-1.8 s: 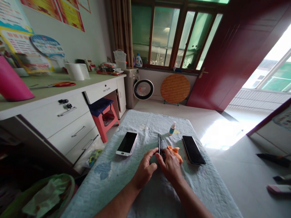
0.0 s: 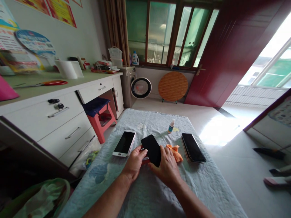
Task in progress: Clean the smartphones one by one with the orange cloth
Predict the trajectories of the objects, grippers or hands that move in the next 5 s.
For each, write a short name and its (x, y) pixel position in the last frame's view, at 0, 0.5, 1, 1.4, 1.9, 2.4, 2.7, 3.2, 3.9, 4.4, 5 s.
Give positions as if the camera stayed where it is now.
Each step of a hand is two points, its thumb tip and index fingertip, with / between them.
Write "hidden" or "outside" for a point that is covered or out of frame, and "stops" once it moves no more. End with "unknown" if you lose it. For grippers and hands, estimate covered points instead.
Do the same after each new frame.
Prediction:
black smartphone: (152, 150) (175, 138) (192, 143) (191, 145) (191, 144) (191, 145) (191, 145) (194, 146) stops
white-framed smartphone: (125, 144) (125, 144) (125, 144) (125, 144) (125, 144) (125, 144) (125, 144) (126, 142) (126, 140) (149, 152) (151, 157)
orange cloth: (175, 153) (175, 153) (175, 153) (175, 153) (175, 153) (175, 153) (175, 153) (175, 153) (171, 150) (167, 153) (162, 146)
left hand: (150, 148)/(150, 144) (149, 149)/(148, 145) (144, 146)/(143, 142) (142, 145)/(141, 141) (138, 144)/(138, 139) (137, 142)/(136, 138) (133, 141)/(133, 137) (131, 146)/(121, 137) (129, 144)/(120, 136) (150, 159)/(145, 145) (152, 176)/(149, 148)
right hand: (151, 163)/(158, 147) (174, 146)/(181, 136) (190, 146)/(199, 144) (188, 146)/(198, 146) (187, 148)/(197, 143) (187, 146)/(197, 143) (187, 146)/(197, 142) (178, 144)/(177, 140) (169, 152)/(169, 148) (164, 146)/(163, 149) (162, 146)/(158, 145)

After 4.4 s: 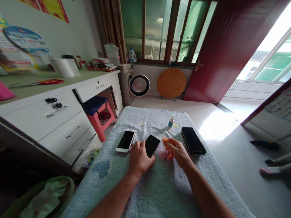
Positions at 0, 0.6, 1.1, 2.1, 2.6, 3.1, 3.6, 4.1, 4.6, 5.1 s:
white-framed smartphone: (150, 147) (152, 151) stops
orange cloth: (167, 147) (162, 141) (158, 144) (156, 141) (158, 150) (160, 164) (159, 142) (152, 138) (160, 137) (150, 139)
left hand: (151, 154)/(146, 140) (153, 170)/(150, 144) (155, 169)/(152, 145) (157, 169)/(153, 146) (157, 169)/(153, 146) (157, 167)/(152, 146) (157, 168)/(153, 146) (159, 168)/(153, 147) stops
right hand: (165, 141)/(163, 144) (163, 141)/(159, 140) (159, 146)/(155, 148) (158, 144)/(154, 147) (162, 151)/(158, 157) (164, 165)/(160, 171) (161, 143)/(157, 146) (153, 138)/(151, 142) (162, 137)/(160, 142) (152, 140)/(151, 144)

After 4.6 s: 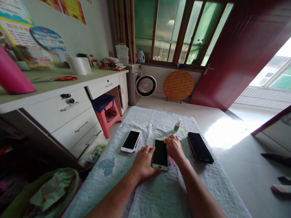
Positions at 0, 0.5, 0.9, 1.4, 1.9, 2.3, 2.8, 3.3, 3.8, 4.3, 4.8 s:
orange cloth: (165, 140) (155, 142) (156, 141) (157, 139) (155, 144) (155, 141) (155, 141) (164, 138) (164, 139) hidden hidden
left hand: (163, 171)/(158, 151) (163, 171)/(157, 148) (163, 172)/(154, 144) (164, 170)/(158, 152) (167, 170)/(161, 159) stops
right hand: (166, 140)/(164, 145) (157, 142)/(155, 146) (156, 147)/(154, 152) (159, 139)/(157, 143) (157, 143)/(154, 146) (157, 141)/(154, 144) (157, 141)/(154, 144) (165, 139)/(164, 142) (163, 139)/(162, 142) (158, 146)/(156, 150) (158, 144)/(157, 149)

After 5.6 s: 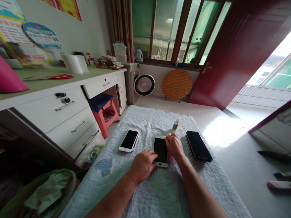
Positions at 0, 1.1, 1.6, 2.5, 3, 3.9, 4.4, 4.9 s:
orange cloth: (166, 139) (164, 138) (162, 135) hidden hidden hidden hidden (168, 137)
right hand: (166, 138)/(166, 143) (165, 138)/(163, 141) (163, 136)/(161, 138) (154, 146)/(153, 149) (154, 140)/(153, 144) (154, 142)/(153, 146) (157, 135)/(155, 139) (168, 138)/(166, 140)

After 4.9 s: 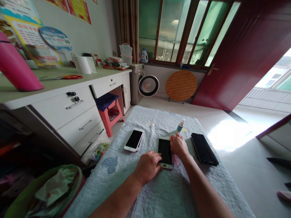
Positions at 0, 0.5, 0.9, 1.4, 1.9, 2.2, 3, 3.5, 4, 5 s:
orange cloth: (172, 139) (167, 145) (164, 148) (163, 146) (165, 143) (162, 145) (162, 145) (168, 141) (159, 147) (162, 154)
right hand: (172, 139)/(171, 142) (169, 147)/(167, 151) (167, 149)/(164, 154) (165, 148)/(162, 151) (166, 145)/(163, 147) (163, 148)/(161, 150) (164, 148)/(161, 149) (170, 145)/(166, 145) (161, 150)/(159, 154) (162, 153)/(161, 159)

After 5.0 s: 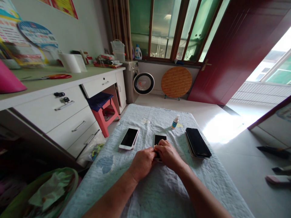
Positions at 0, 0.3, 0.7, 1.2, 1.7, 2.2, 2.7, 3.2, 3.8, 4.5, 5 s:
orange cloth: (157, 150) (158, 151) (164, 143) (156, 146) (165, 139) (165, 155) (163, 146) (160, 156) (162, 145) (169, 152) (169, 150)
right hand: (157, 149)/(157, 155) (161, 152)/(161, 159) (165, 143)/(164, 149) (157, 148)/(156, 153) (166, 140)/(164, 144) (168, 156)/(163, 158) (165, 146)/(162, 150) (163, 155)/(160, 159) (163, 146)/(161, 150) (167, 148)/(166, 151) (167, 146)/(166, 148)

